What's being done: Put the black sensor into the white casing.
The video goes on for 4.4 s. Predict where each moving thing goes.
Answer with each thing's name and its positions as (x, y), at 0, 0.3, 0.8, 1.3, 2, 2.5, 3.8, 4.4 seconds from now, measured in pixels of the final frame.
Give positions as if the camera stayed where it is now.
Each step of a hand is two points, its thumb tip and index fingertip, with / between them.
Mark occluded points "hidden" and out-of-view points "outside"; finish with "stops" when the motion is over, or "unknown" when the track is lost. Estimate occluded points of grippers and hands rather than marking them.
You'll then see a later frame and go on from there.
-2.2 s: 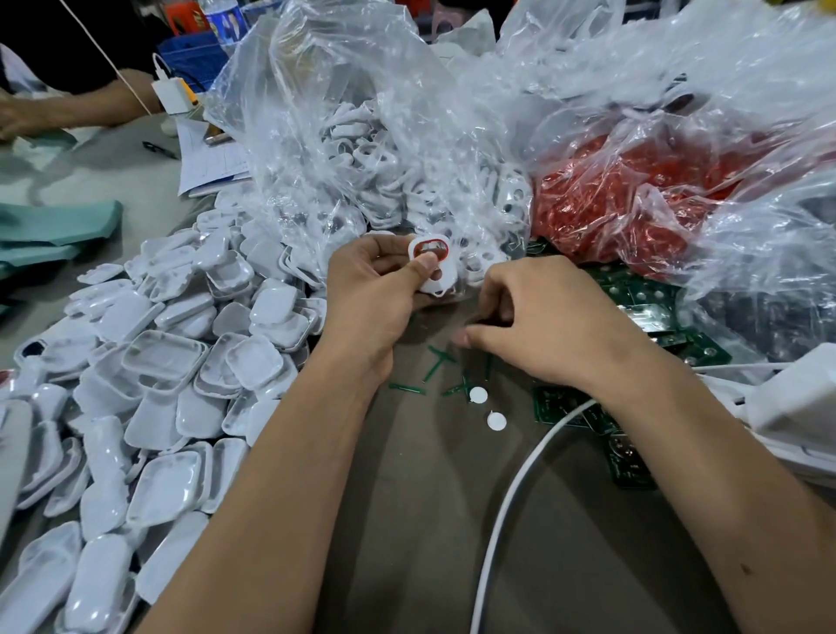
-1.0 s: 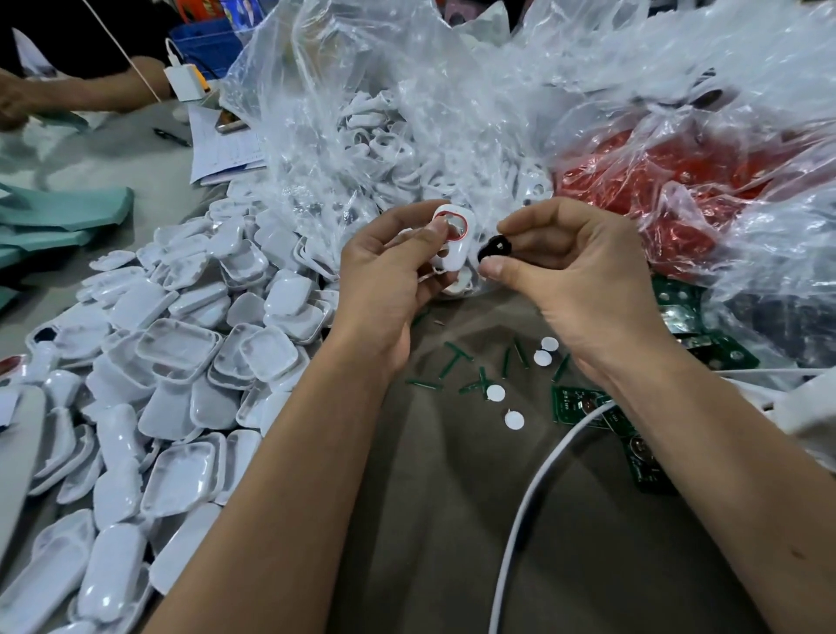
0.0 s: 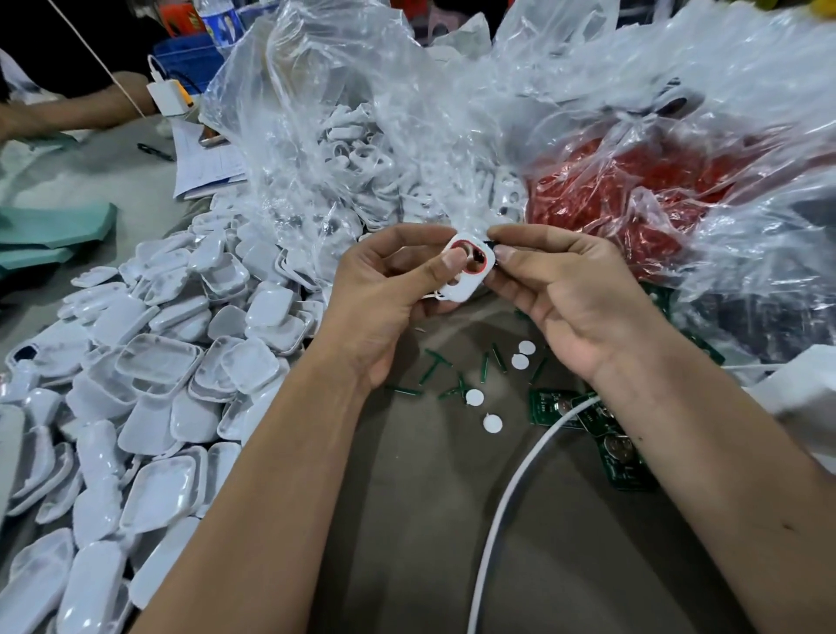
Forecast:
white plastic casing: (464, 267) (458, 270) (452, 268) (462, 279) (466, 270) (453, 245) (450, 276) (469, 284)
black oval sensor: (494, 251) (492, 254) (490, 250) (470, 274) (471, 267) hidden (440, 286) (460, 292)
small white disc: (474, 397) (474, 397) (474, 397) (474, 397) (474, 397) (474, 397) (483, 262) (477, 275)
left hand: (462, 259)/(454, 243) (453, 251)/(460, 244) (440, 251)/(451, 240) (461, 269)/(458, 257) (456, 259)/(450, 255) (457, 247)/(456, 235) (441, 299)/(469, 259) (465, 304)/(491, 266)
right hand: (494, 258)/(491, 242) (496, 256)/(486, 238) (490, 258)/(483, 230) (469, 271)/(470, 259) (481, 261)/(487, 242) (466, 257)/(475, 239) (485, 267)/(489, 254) (474, 269)/(477, 266)

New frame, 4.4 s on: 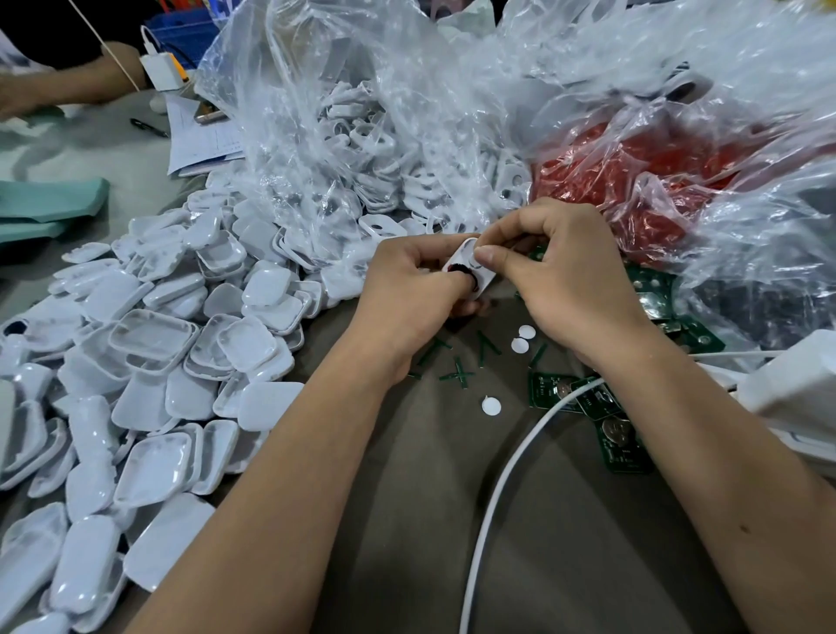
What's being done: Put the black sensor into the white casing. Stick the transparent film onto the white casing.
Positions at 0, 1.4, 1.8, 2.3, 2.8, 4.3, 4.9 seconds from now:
white plastic casing: (470, 267) (474, 259) (473, 266) (476, 263) (474, 262) (489, 299) (496, 300)
black oval sensor: (461, 275) (468, 270) (464, 275) (470, 272) (469, 274) (481, 307) (484, 307)
left hand: (465, 287)/(492, 249) (470, 282)/(494, 242) (471, 288)/(491, 249) (474, 283)/(492, 244) (474, 285)/(499, 252) (482, 297)/(473, 289) (485, 301)/(483, 296)
right hand: (476, 251)/(478, 248) (477, 245)/(501, 237) (476, 255)/(492, 244) (483, 249)/(488, 243) (479, 256)/(485, 238) (490, 293)/(506, 281) (487, 278)/(508, 268)

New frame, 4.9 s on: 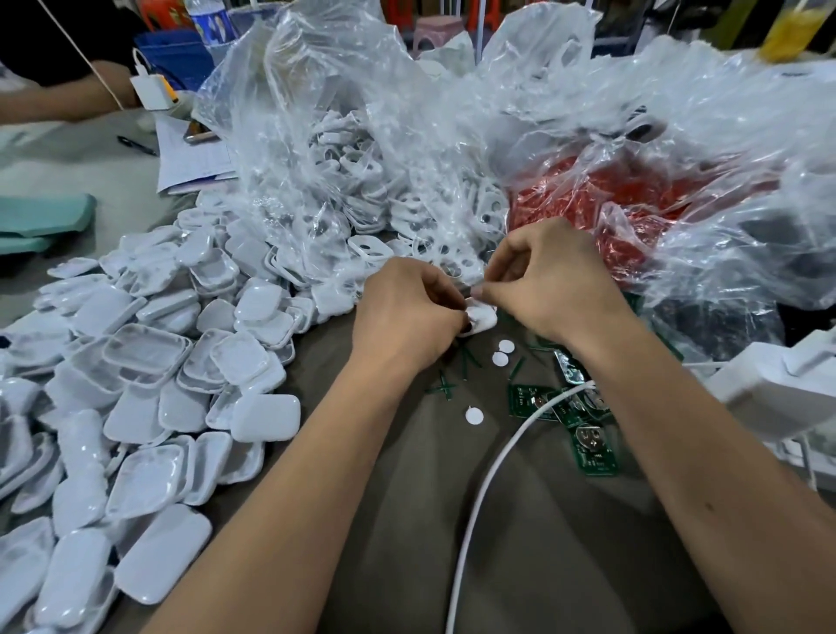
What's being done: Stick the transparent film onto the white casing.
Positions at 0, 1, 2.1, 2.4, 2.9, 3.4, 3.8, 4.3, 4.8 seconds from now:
white plastic casing: (478, 316) (474, 313) (457, 312) (454, 307) (450, 305) (437, 311) (449, 310) stops
black oval sensor: (466, 323) (463, 320) (444, 315) (442, 311) (438, 309) (438, 311) (438, 314) stops
small white disc: hidden (482, 308) (444, 326) (443, 321) (439, 321) (446, 310) (452, 302) (459, 306) (462, 306)
translucent film piece: hidden hidden hidden (484, 317) (495, 287) hidden hidden hidden hidden
left hand: (467, 318)/(466, 313) (453, 318)/(457, 301) (427, 311)/(442, 301) (425, 306)/(439, 295) (423, 303)/(437, 295) (431, 301)/(438, 291) (431, 305)/(439, 291) stops
right hand: (469, 296)/(488, 287) (513, 169)/(513, 154) (525, 225)/(494, 224) (524, 245)/(500, 250) (475, 304)/(495, 285) (435, 322)/(438, 314) (450, 300)/(458, 298) (457, 302)/(466, 302) (456, 304)/(465, 300)

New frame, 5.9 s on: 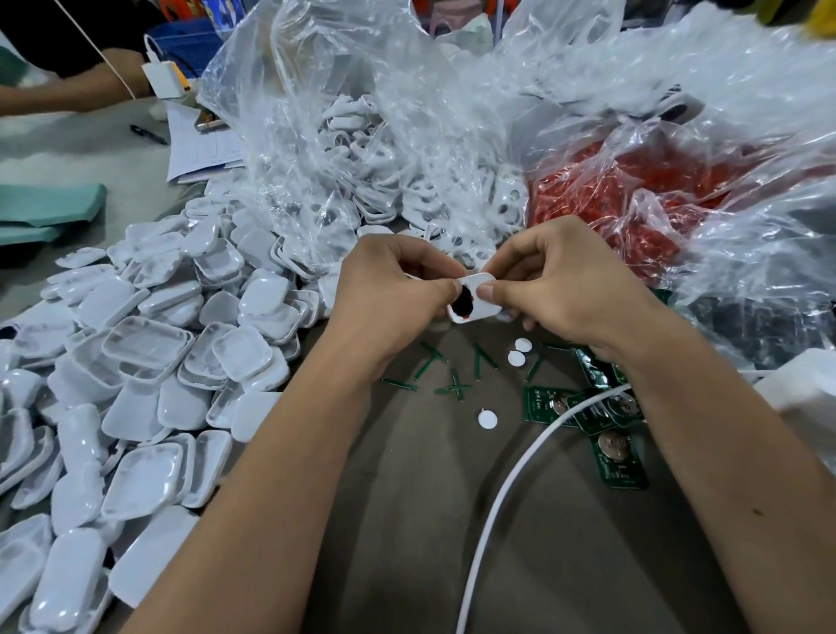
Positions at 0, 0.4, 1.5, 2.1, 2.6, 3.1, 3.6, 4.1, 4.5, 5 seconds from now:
white plastic casing: (474, 298) (476, 274) (440, 228) (432, 223) (429, 222) (429, 223) (449, 230) (461, 236) (469, 239) (476, 243)
black oval sensor: (462, 301) (464, 276) (439, 238) (435, 234) (438, 231) (442, 223) (460, 231) (472, 239) (481, 242) (486, 244)
translucent film piece: hidden (505, 305) (505, 305) (505, 305) (510, 306) (520, 236) (501, 209) (497, 210) (489, 223) (484, 239)
translucent film piece: hidden hidden (531, 281) (549, 254) stops
left hand: (454, 289)/(466, 282) (447, 231)/(471, 272) (425, 214)/(464, 209) (421, 217)/(442, 202) (430, 227)/(451, 207) (437, 230)/(433, 197) (475, 258)/(444, 210) (489, 270)/(457, 217) (495, 273)/(455, 224) (500, 274)/(464, 225)
right hand: (477, 292)/(485, 286) (483, 274)/(494, 263) (523, 240)/(526, 244) (519, 269)/(529, 256) (493, 316)/(505, 286) (521, 237)/(530, 232) (520, 197)/(516, 191) (516, 198)/(518, 189) (511, 216)/(516, 212) (490, 226)/(506, 226)

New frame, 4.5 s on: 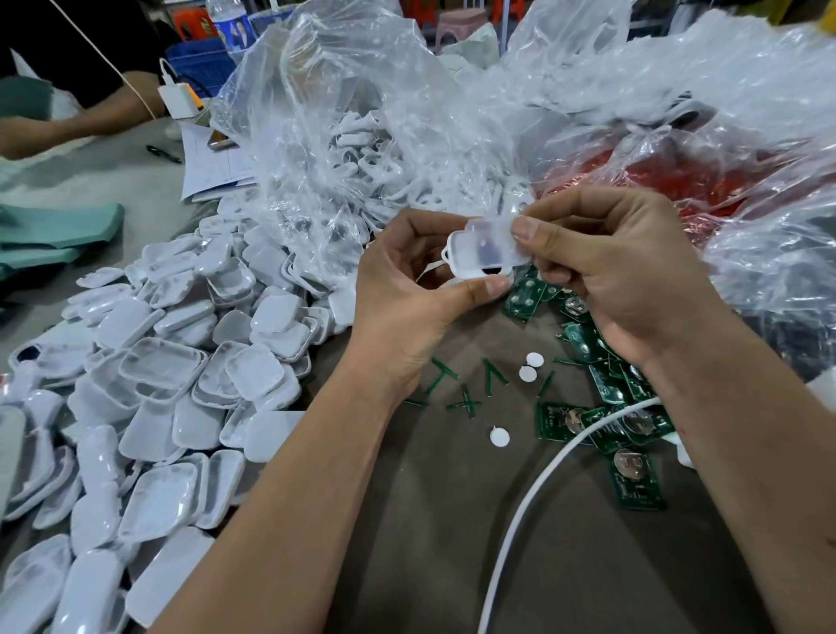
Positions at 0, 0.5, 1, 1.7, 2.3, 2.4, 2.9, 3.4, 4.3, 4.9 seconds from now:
white plastic casing: (478, 255) (485, 259) (487, 258) (477, 250) (476, 251) (480, 252) (497, 249) (502, 254) (471, 249) (475, 247)
black oval sensor: (490, 258) (496, 260) (499, 266) (489, 250) (488, 251) (492, 251) (510, 258) (511, 266) (482, 251) hidden
translucent film piece: (498, 242) (493, 256) (490, 258) (482, 249) (479, 251) (482, 251) (500, 250) (504, 258) (474, 249) (478, 247)
left hand: (505, 289)/(464, 240) (510, 290)/(473, 241) (512, 292)/(478, 245) (504, 282)/(469, 237) (503, 281)/(475, 235) (504, 280)/(474, 236) (496, 265)/(506, 217) (498, 264)/(520, 224) (483, 272)/(471, 231) (481, 263)/(471, 226)
right hand: (520, 233)/(525, 228) (499, 242)/(515, 241) (488, 240)/(509, 246) (535, 182)/(511, 229) (504, 214)/(489, 245) (512, 204)/(493, 225) (546, 178)/(496, 208) (530, 194)/(494, 230) (484, 296)/(488, 249) (493, 282)/(494, 253)

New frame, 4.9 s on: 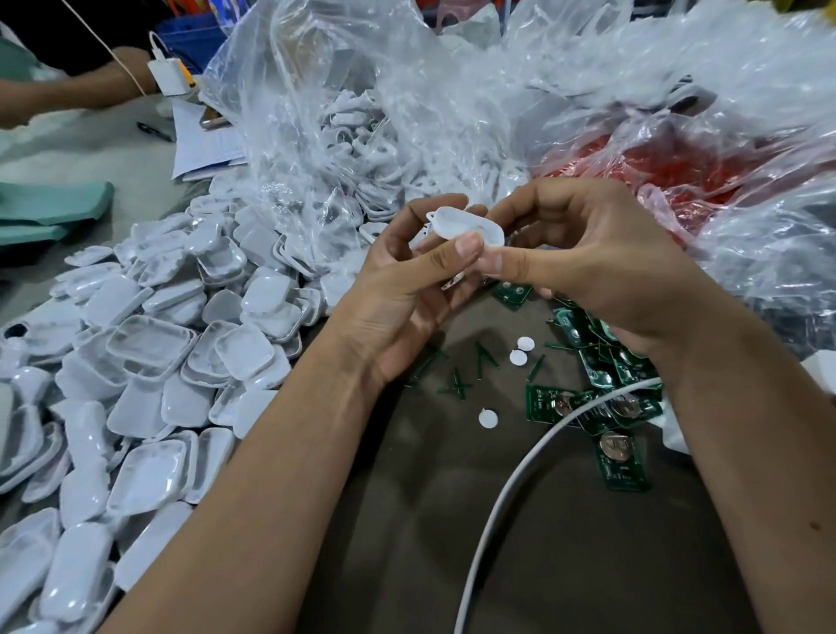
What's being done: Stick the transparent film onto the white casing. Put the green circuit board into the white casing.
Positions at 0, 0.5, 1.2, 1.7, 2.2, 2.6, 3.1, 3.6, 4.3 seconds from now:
white plastic casing: (466, 229) (547, 170) (469, 300) (476, 304) stops
translucent film piece: (469, 229) (548, 170) (473, 300) stops
green circuit board: (512, 293) (513, 294) (397, 229) (454, 245) (475, 247) (476, 235) (475, 244) (484, 219) (477, 223)
left hand: (472, 245)/(463, 208) (535, 305)/(536, 277) (395, 233)/(383, 218) (447, 238)/(439, 223) (467, 254)/(457, 251) (458, 240)/(449, 240) (458, 247)/(450, 251) (463, 228)/(469, 239) (443, 218)/(456, 257)
right hand: (482, 264)/(485, 236) (536, 189)/(563, 179) (475, 324)/(486, 289) (487, 281)/(487, 259) (472, 241)/(472, 241) (472, 245)/(475, 233) (472, 255)/(477, 245) (484, 228)/(476, 227) (484, 218)/(477, 261)

